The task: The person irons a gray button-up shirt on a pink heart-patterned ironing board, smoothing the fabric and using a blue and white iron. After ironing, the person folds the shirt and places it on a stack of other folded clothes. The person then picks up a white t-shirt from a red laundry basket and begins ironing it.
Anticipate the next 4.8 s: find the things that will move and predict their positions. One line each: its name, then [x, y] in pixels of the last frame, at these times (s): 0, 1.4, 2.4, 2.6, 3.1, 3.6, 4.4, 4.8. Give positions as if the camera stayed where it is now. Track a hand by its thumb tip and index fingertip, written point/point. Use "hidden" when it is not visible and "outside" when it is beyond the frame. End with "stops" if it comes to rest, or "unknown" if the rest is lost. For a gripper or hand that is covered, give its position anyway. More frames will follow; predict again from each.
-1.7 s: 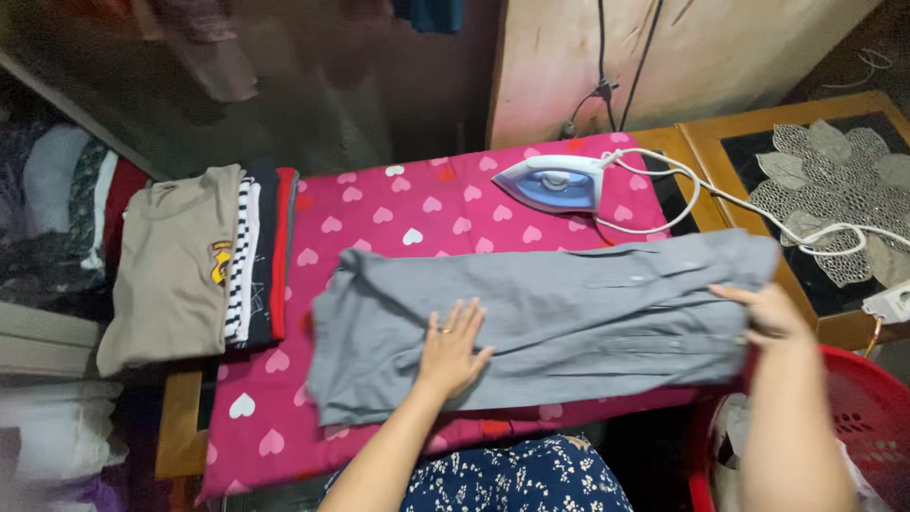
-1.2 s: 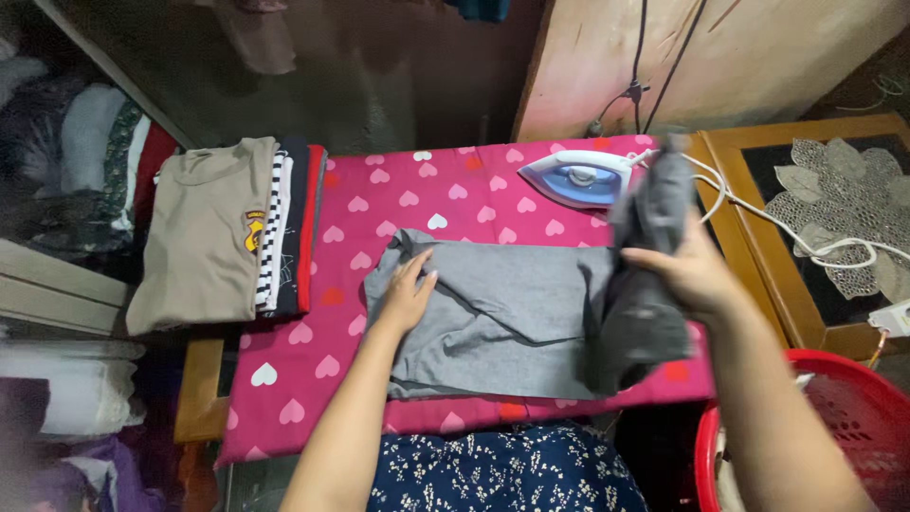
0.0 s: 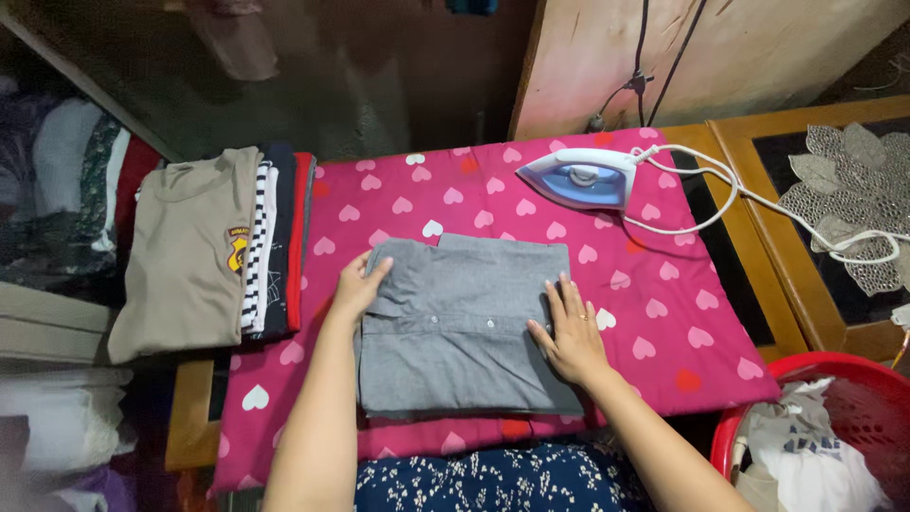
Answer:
blue and white iron: [582, 178] [582, 178] [582, 178] [582, 178] [560, 219] [516, 368] [497, 389] [571, 362]
left hand: [385, 263]/[381, 253] [413, 251]/[406, 242] [475, 299]/[464, 257] [472, 296]/[460, 255] [471, 306]/[460, 264] [380, 371]/[354, 351] [372, 383]/[366, 374] [362, 382]/[357, 373]
right hand: [531, 326]/[552, 284] [472, 257]/[481, 265] [499, 281]/[512, 244] [537, 230]/[562, 188] [552, 232]/[587, 213] [491, 375]/[528, 361] [480, 397]/[508, 361] [545, 366]/[577, 335]

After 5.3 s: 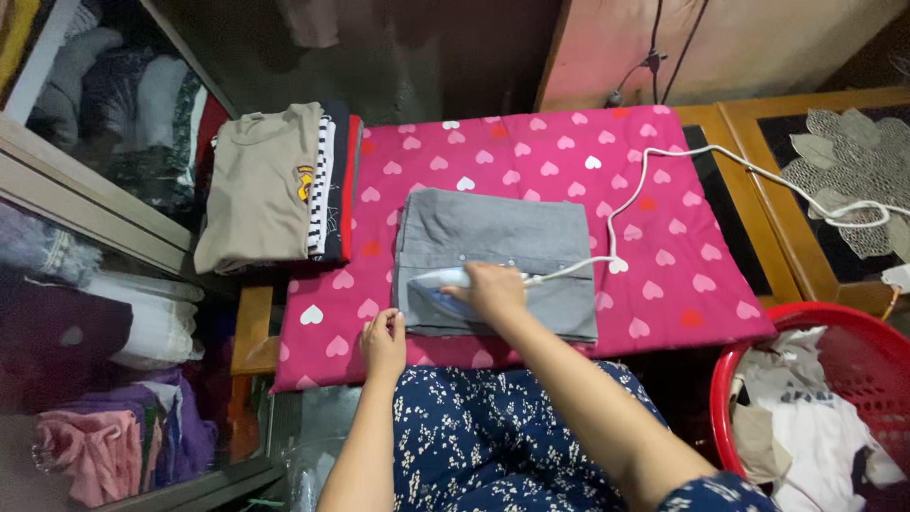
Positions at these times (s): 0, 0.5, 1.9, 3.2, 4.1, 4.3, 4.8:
blue and white iron: [458, 287] [601, 302] [586, 305] [495, 294] [533, 295] [592, 302] [505, 275]
left hand: [399, 314]/[395, 313] [397, 310]/[392, 310] [398, 310]/[394, 314] [399, 311]/[392, 314] [397, 310]/[393, 328] [399, 309]/[394, 323] [404, 267]/[390, 258]
right hand: [446, 293]/[476, 275] [580, 298]/[614, 287] [570, 303]/[600, 288] [485, 300]/[507, 277] [521, 300]/[547, 282] [578, 303]/[609, 289] [503, 284]/[530, 264]

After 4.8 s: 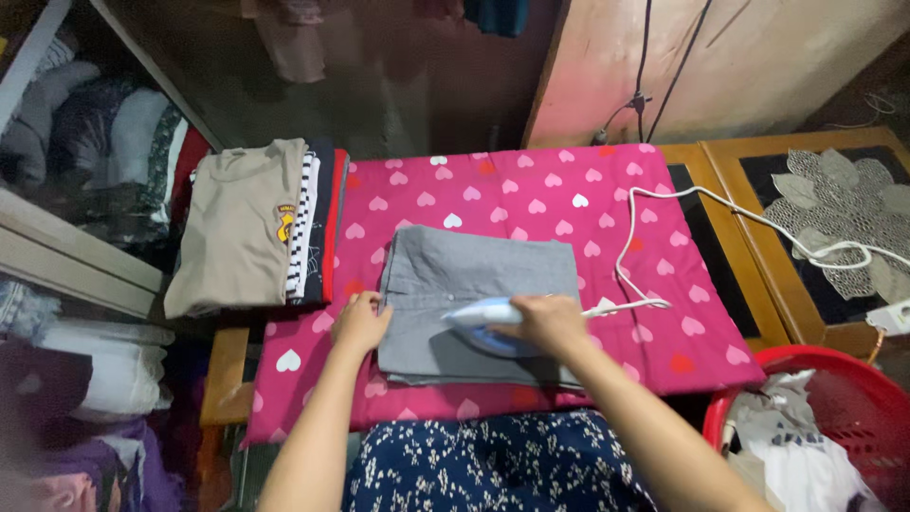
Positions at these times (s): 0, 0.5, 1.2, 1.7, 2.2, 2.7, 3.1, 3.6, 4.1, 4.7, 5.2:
gray button-up shirt: [481, 292] [475, 326] [471, 320] [476, 321] [468, 324] [477, 320] [477, 320] [482, 306] [518, 204] [501, 268] [499, 301]
blue and white iron: [495, 321] [489, 280] [463, 260] [526, 259] [442, 260] [554, 265] [629, 292] [643, 293] stops
left hand: [391, 309]/[377, 299] [391, 274]/[382, 280] [400, 234]/[393, 231] [395, 238]/[388, 236] [395, 239]/[390, 235] [459, 276]/[457, 252] [464, 297]/[453, 262] [431, 279]/[438, 291] [429, 190]/[480, 170] [457, 328]/[427, 302] [452, 375]/[420, 335]
right hand: [494, 331]/[521, 311] [477, 286]/[502, 264] [463, 269]/[489, 251] [517, 261]/[539, 240] [434, 273]/[447, 255] [542, 259]/[574, 256] [621, 284]/[650, 275] [557, 291]/[557, 294] [563, 254]/[542, 227] [543, 354]/[538, 329] [613, 315]/[626, 283]

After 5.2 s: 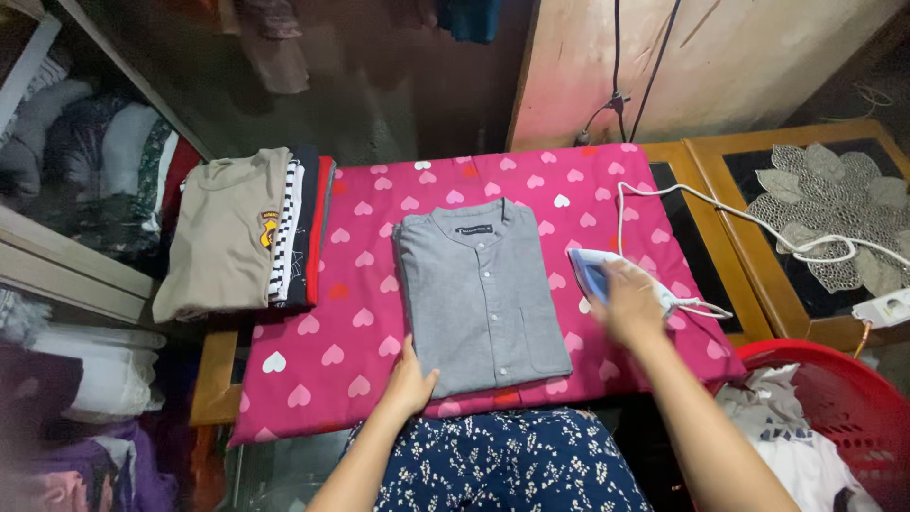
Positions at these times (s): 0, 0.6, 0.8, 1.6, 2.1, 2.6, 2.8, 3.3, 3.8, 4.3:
blue and white iron: [614, 284] [533, 336] [514, 296] [516, 310] [514, 297] [533, 280] [535, 250] [522, 342] [464, 283] [424, 255]
left hand: [435, 370]/[403, 331] [476, 344]/[461, 303] [473, 344]/[458, 303] [470, 344]/[455, 302] [471, 341]/[455, 300] [472, 346]/[456, 305] [473, 345]/[457, 304] [448, 333]/[428, 297] [410, 316]/[403, 309] [405, 314]/[401, 311]
right hand: [589, 304]/[601, 271] [538, 331]/[557, 325] [517, 288]/[536, 285] [517, 305]/[539, 299] [513, 287]/[531, 279] [532, 270]/[553, 265] [535, 238]/[558, 233] [522, 338]/[546, 329] [466, 279]/[491, 273] [416, 240]/[435, 231]

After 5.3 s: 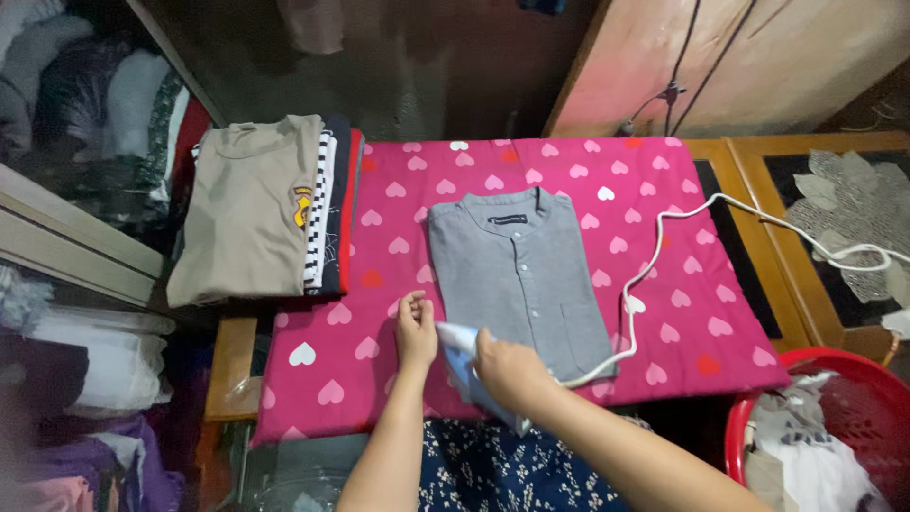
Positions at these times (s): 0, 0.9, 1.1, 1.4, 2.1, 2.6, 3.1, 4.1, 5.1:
gray button-up shirt: [518, 287] [518, 287] [518, 287] [518, 287] [518, 287] [518, 287] [511, 296] [224, 162] [249, 212]
blue and white iron: [476, 370] [496, 299] [505, 360] [547, 362] [580, 292] [664, 311] [671, 287] stops
left hand: [428, 302]/[423, 295] [447, 314]/[434, 294] [451, 318]/[442, 292] [503, 329]/[490, 293] [505, 332]/[488, 291] [491, 330]/[458, 294] [473, 305]/[435, 285] [147, 181]/[73, 128] [258, 229]/[227, 197]
right hand: [472, 361]/[489, 347] [491, 282]/[511, 272] [504, 346]/[522, 333] [554, 361]/[576, 350] [585, 280]/[605, 271] [671, 298]/[700, 289] [552, 301]/[583, 282] [277, 157]/[293, 134] [391, 322]/[383, 263]

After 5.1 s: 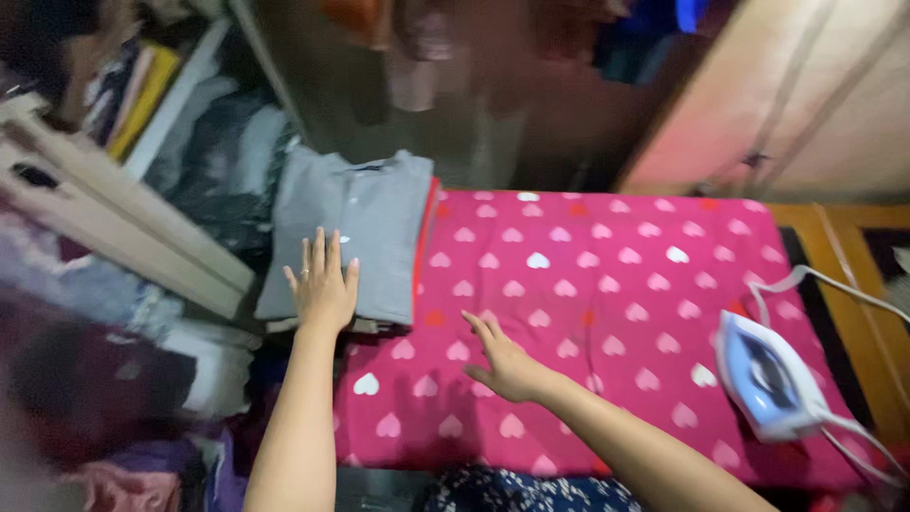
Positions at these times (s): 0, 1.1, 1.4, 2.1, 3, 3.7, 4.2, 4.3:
white printed t-shirt: hidden outside outside outside outside [594, 443] [610, 424] [581, 430]
left hand: [361, 262]/[340, 230] outside outside outside [512, 484]/[466, 407] [541, 357]/[528, 338] [528, 330]/[521, 303] [558, 367]/[549, 325]
right hand: [469, 371]/[468, 311] outside outside outside [787, 430]/[779, 371] [650, 419]/[663, 412] [695, 388]/[719, 364] [677, 407]/[699, 378]

